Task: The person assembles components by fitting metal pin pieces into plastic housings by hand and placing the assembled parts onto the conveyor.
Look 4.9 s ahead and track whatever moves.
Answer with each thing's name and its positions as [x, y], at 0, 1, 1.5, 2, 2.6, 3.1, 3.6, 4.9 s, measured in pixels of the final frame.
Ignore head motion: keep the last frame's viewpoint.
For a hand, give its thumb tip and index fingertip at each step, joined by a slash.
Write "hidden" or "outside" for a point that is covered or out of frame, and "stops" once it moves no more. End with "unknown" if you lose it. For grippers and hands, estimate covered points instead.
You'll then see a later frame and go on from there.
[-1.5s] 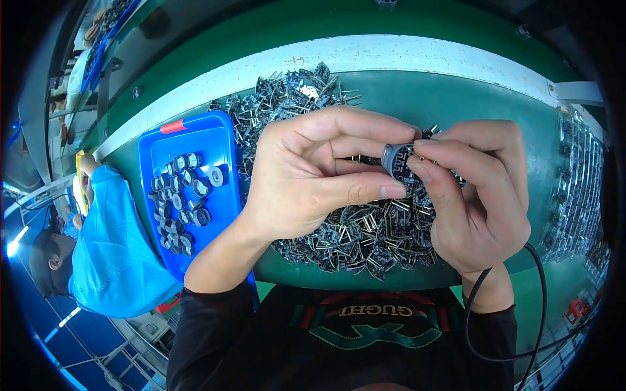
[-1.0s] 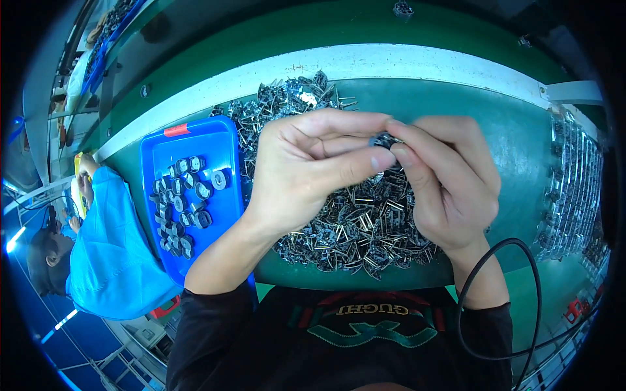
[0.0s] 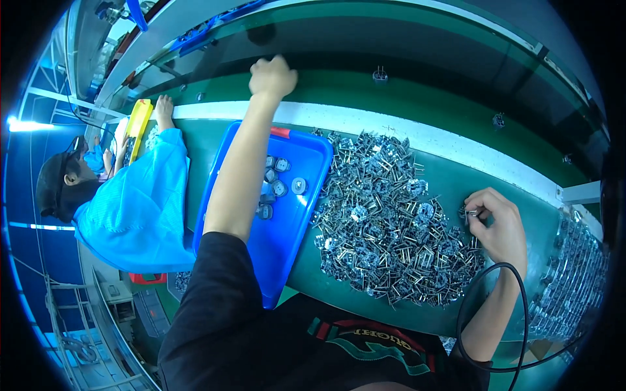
grey round plastic housing: hidden [449, 177] [449, 193] [447, 200] [407, 93] [384, 75] stops
metal pin piece: [468, 213] [465, 194] [456, 196] [450, 201] [405, 91] [384, 71] stops
grey round plastic housing: hidden hidden hidden hidden hidden hidden [290, 72] [420, 182]
metal pin piece: hidden hidden hidden hidden [464, 218] [465, 212] [457, 201] [428, 184]
left hand: [291, 72]/[282, 66] [432, 199]/[442, 167] [441, 220]/[451, 186] [436, 228]/[449, 193] [391, 87]/[390, 79] [313, 59]/[306, 50] [294, 81]/[293, 66] [428, 194]/[436, 174]
right hand: [473, 222]/[473, 209] [467, 200]/[464, 184] [460, 203]/[469, 195] [450, 206]/[456, 200] [480, 216]/[475, 205] [469, 212]/[475, 207] [458, 205]/[464, 200] [471, 204]/[463, 173]

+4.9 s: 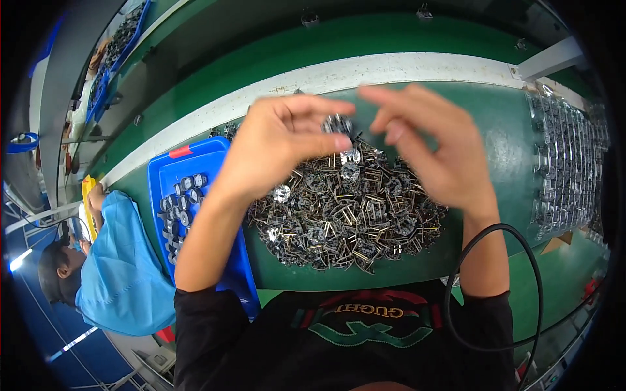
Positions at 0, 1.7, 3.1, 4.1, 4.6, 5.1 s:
grey round plastic housing: [336, 126] hidden outside stops
metal pin piece: [341, 125] hidden outside stops
grey round plastic housing: hidden [377, 144] [248, 36] [291, 3] stops
metal pin piece: hidden [390, 140] [249, 34] [290, 1] stops
grey round plastic housing: hidden hidden hidden [138, 127] [301, 125] [349, 155]
metal pin piece: hidden hidden hidden [355, 133] [391, 119] [354, 152]
left hand: [343, 137]/[347, 110] [340, 173]/[348, 129] [237, 37]/[233, 32] [140, 127]/[136, 127] [297, 143]/[295, 104] [348, 177]/[354, 133]
right hand: [401, 124]/[367, 93] [370, 143]/[365, 131] [389, 129]/[366, 114] [365, 137]/[365, 126] [392, 119]/[383, 100] [359, 154]/[353, 142]

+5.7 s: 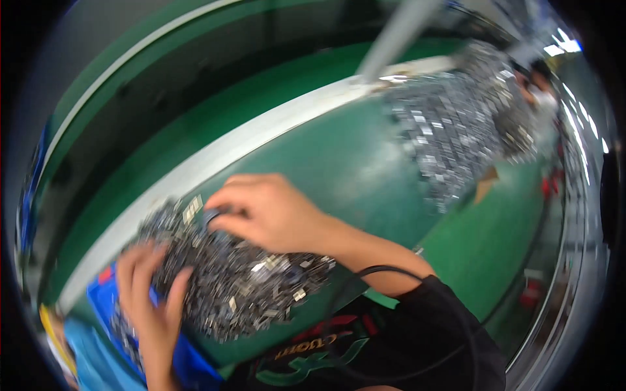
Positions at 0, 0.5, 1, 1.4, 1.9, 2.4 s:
grey round plastic housing: [212, 217] [217, 161] [174, 64] [164, 68] hidden hidden
metal pin piece: [214, 214] [217, 159] [173, 64] [163, 69] hidden hidden
left hand: [181, 276]/[161, 250] [152, 335]/[140, 316] outside/[279, 387] [263, 352]/[257, 348] [266, 355]/[254, 338] [264, 348]/[255, 341]
right hand: [218, 226]/[215, 208] [224, 163]/[231, 162] [175, 71]/[176, 72] [160, 75]/[169, 60] [187, 11]/[178, 14] unknown

